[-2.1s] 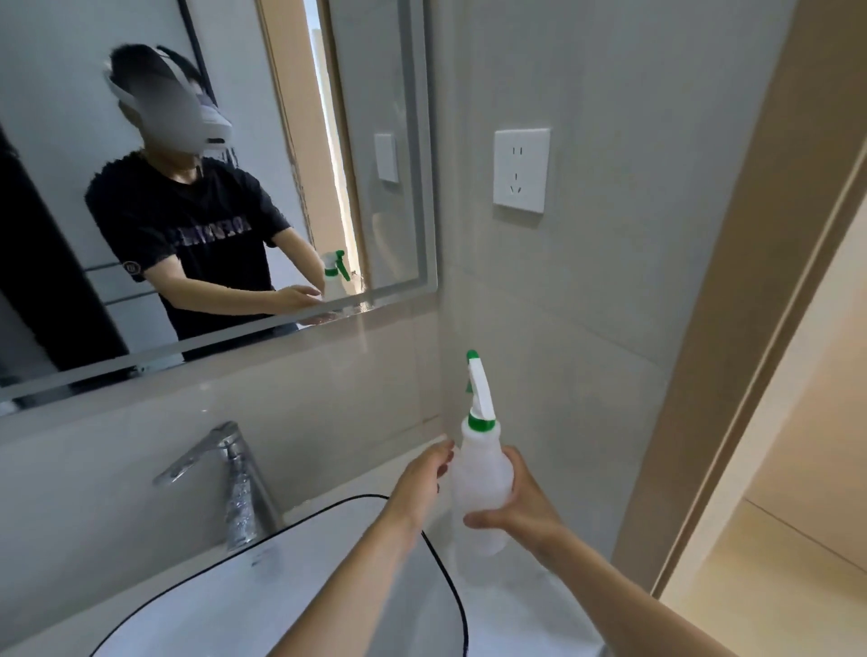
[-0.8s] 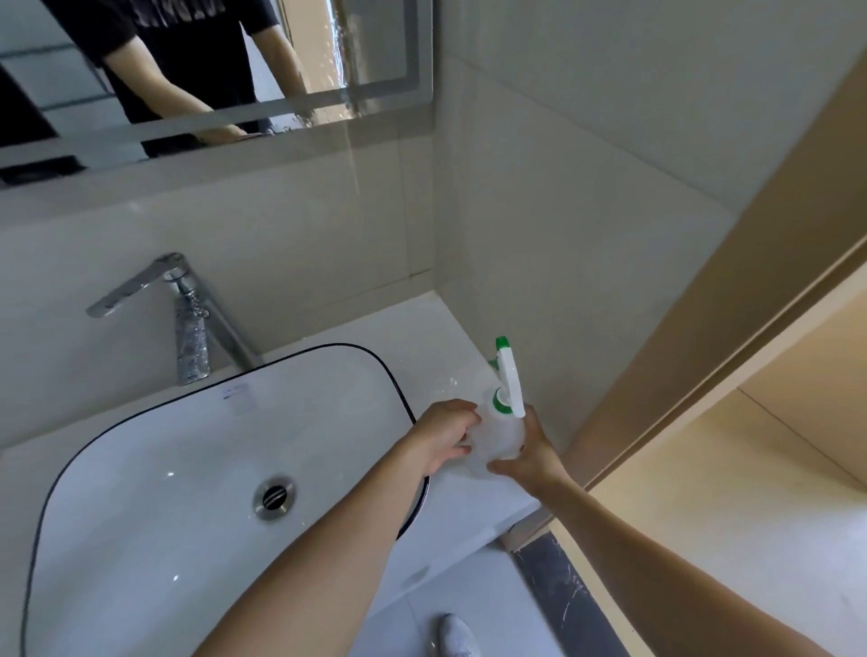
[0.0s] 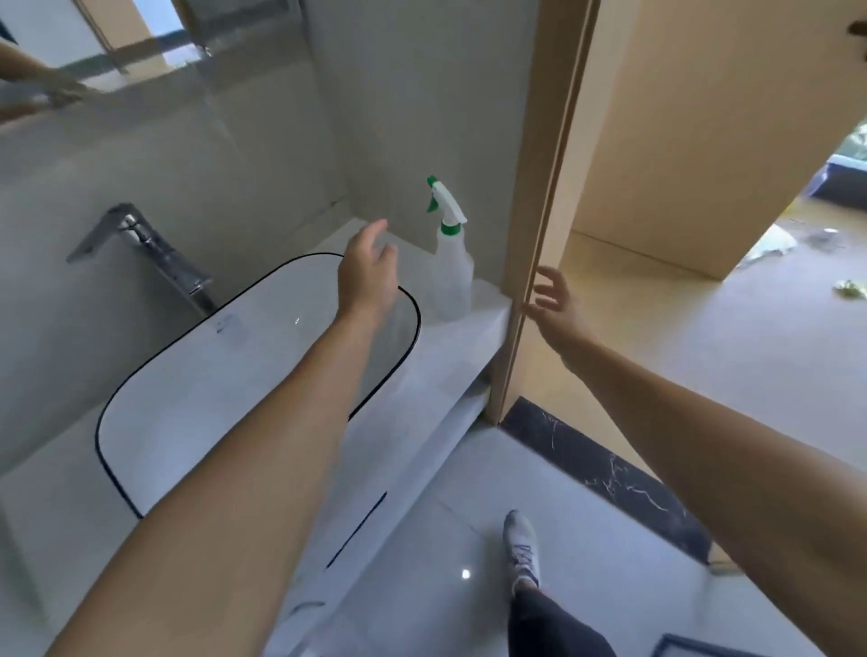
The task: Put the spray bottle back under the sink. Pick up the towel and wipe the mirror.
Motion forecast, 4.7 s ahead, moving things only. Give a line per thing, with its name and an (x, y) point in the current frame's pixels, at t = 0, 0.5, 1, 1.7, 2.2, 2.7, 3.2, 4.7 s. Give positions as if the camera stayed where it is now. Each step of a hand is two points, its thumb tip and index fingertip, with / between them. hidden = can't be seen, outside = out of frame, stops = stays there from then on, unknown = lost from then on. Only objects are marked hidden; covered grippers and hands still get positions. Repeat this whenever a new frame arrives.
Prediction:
folded brown towel: hidden hidden (344, 504) (344, 504) (338, 516) (345, 514) (365, 514) (624, 236)
left hand: (386, 249)/(383, 222) (529, 331)/(536, 310) (499, 418)/(505, 400) (347, 501)/(337, 488) (355, 531)/(334, 518) (352, 538)/(341, 521) (364, 529)/(362, 524) (578, 188)/(565, 192)
right hand: (519, 308)/(534, 274) (590, 380)/(605, 354) (526, 419)/(526, 406) (381, 480)/(370, 468) (370, 503)/(364, 502) (374, 501)/(369, 502) (397, 505)/(394, 499) (669, 183)/(668, 173)

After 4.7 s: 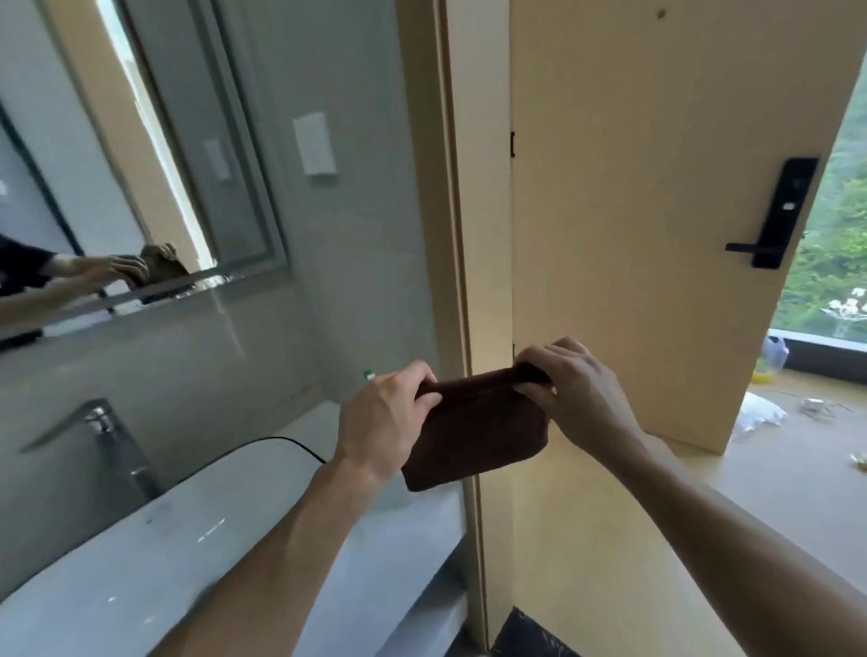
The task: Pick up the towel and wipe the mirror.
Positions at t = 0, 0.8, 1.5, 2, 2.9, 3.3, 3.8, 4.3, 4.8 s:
folded brown towel: (474, 428) outside outside outside outside outside outside outside outside
left hand: (439, 387)/(431, 389) outside outside outside outside outside unknown
right hand: (517, 381)/(517, 373) outside outside outside outside outside unknown

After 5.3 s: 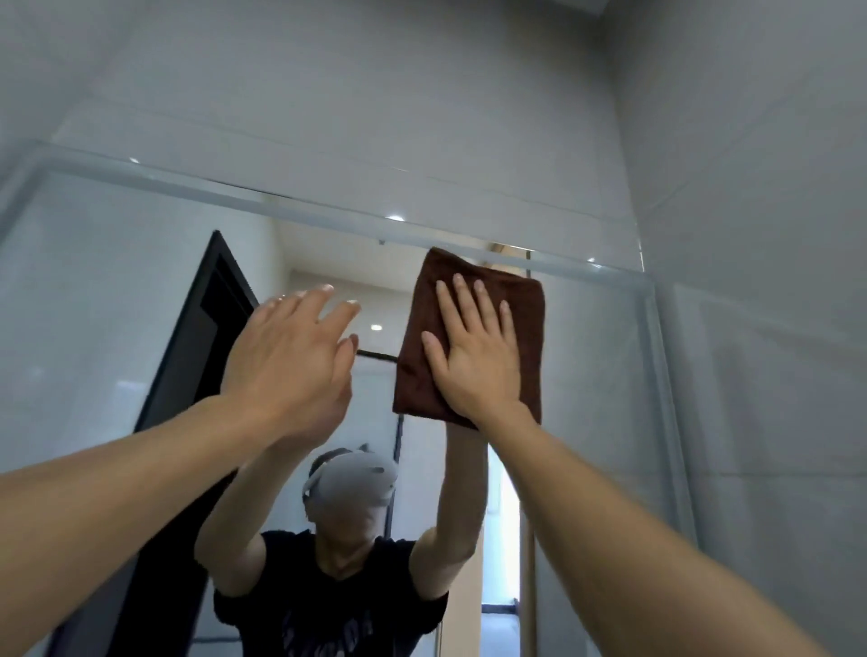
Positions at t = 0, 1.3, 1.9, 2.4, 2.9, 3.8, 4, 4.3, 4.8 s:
folded brown towel: (471, 341) (526, 495) (416, 530) (657, 596) (458, 640) outside outside outside outside
left hand: (347, 338)/(348, 310) (334, 450)/(342, 402) (291, 495)/(288, 469) (469, 565)/(465, 531) (278, 567)/(281, 545) outside outside outside outside
right hand: (430, 331)/(446, 285) (478, 486)/(504, 428) (360, 541)/(378, 463) (614, 592)/(633, 527) (395, 644)/(426, 556) outside/(556, 630) outside outside outside

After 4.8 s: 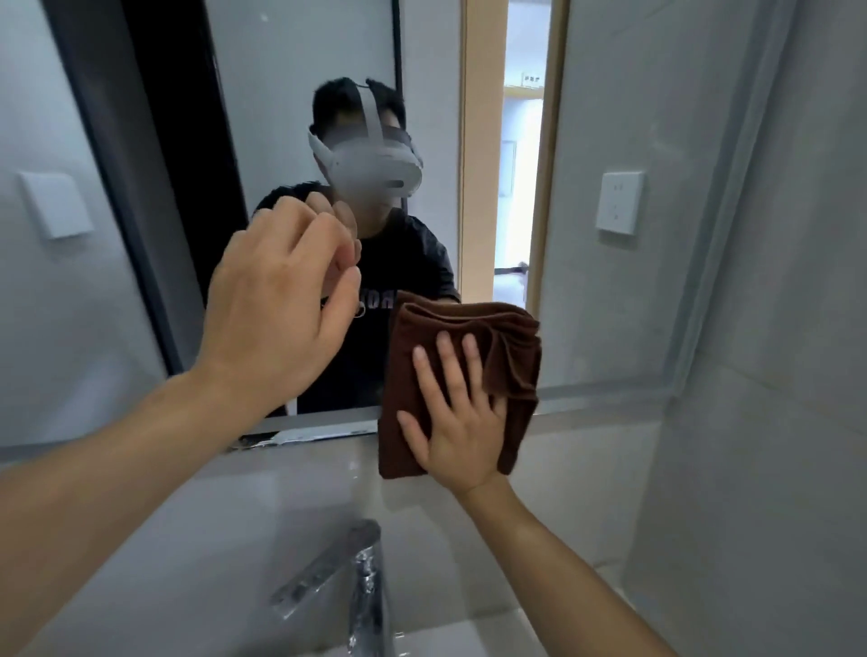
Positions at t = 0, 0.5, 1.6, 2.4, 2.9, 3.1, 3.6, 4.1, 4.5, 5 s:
folded brown towel: (459, 387) (171, 398) outside outside outside outside outside outside outside outside
left hand: (349, 265)/(338, 256) outside outside outside outside outside unknown
right hand: (405, 399)/(423, 342) (112, 440)/(81, 376) outside outside outside outside outside outside outside outside

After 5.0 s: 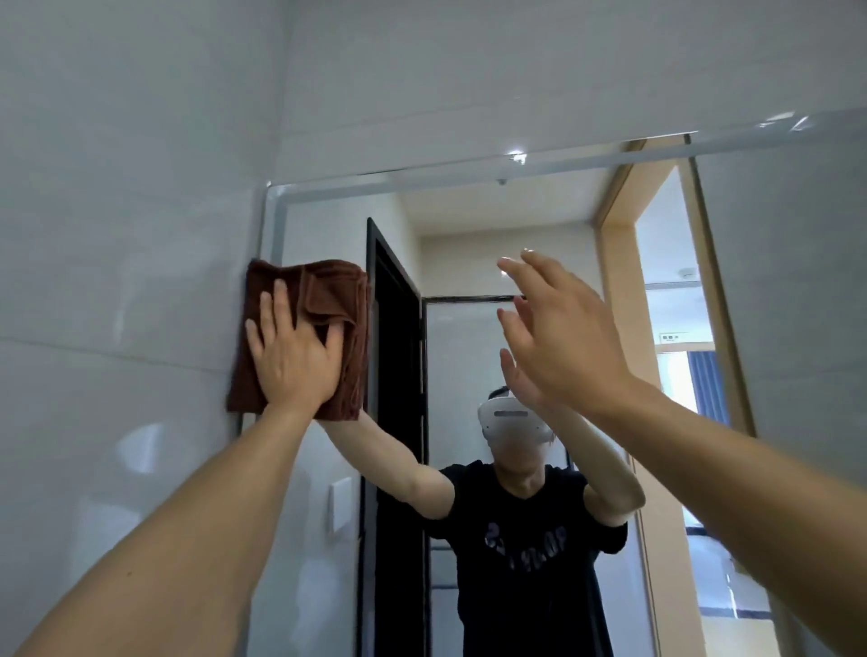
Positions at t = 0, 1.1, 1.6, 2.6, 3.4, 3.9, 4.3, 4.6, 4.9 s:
folded brown towel: (301, 340) (433, 397) (301, 452) (304, 527) (550, 625) outside outside outside outside
left hand: (335, 321)/(298, 309) (479, 397)/(452, 343) (334, 423)/(295, 420) (336, 518)/(302, 482) (616, 612)/(570, 545) outside/(340, 611) outside outside outside
right hand: (509, 310)/(506, 265) (586, 350)/(584, 301) (544, 435)/(533, 380) (488, 482)/(477, 426) (608, 580)/(576, 511) outside/(499, 591) outside outside outside

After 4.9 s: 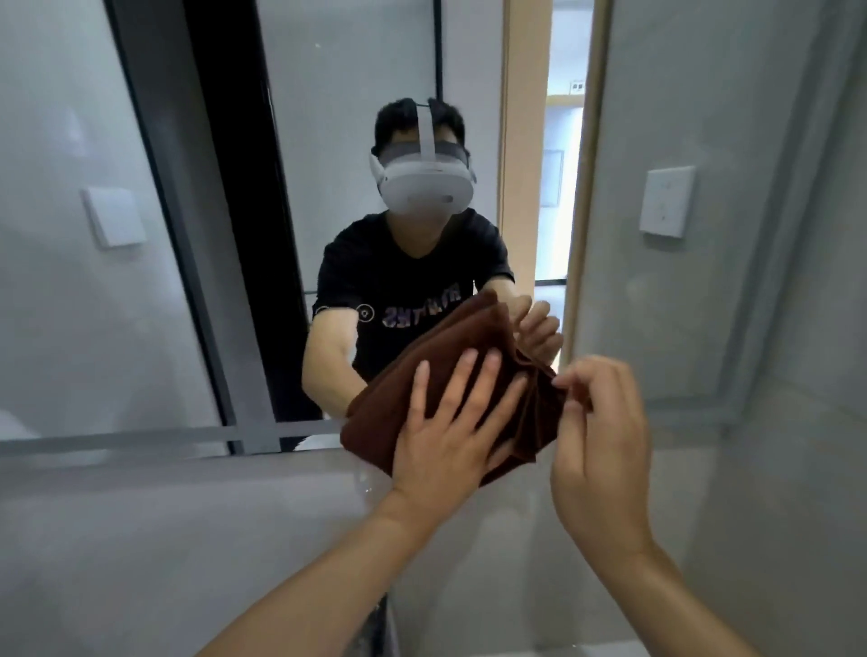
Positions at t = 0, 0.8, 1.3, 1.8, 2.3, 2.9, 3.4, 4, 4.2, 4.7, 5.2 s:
folded brown towel: (455, 394) (681, 360) (708, 368) (534, 299) (435, 203) (751, 109) outside outside outside outside outside
left hand: (508, 424)/(507, 369) (720, 384)/(757, 350) (735, 281)/(804, 258) (445, 105)/(505, 54) outside outside outside outside outside outside outside
right hand: (577, 406)/(556, 386) (749, 393)/(761, 363) (709, 321)/(751, 331) (470, 271)/(529, 235) (364, 182)/(398, 106) (699, 73)/(760, 2) outside outside outside outside outside

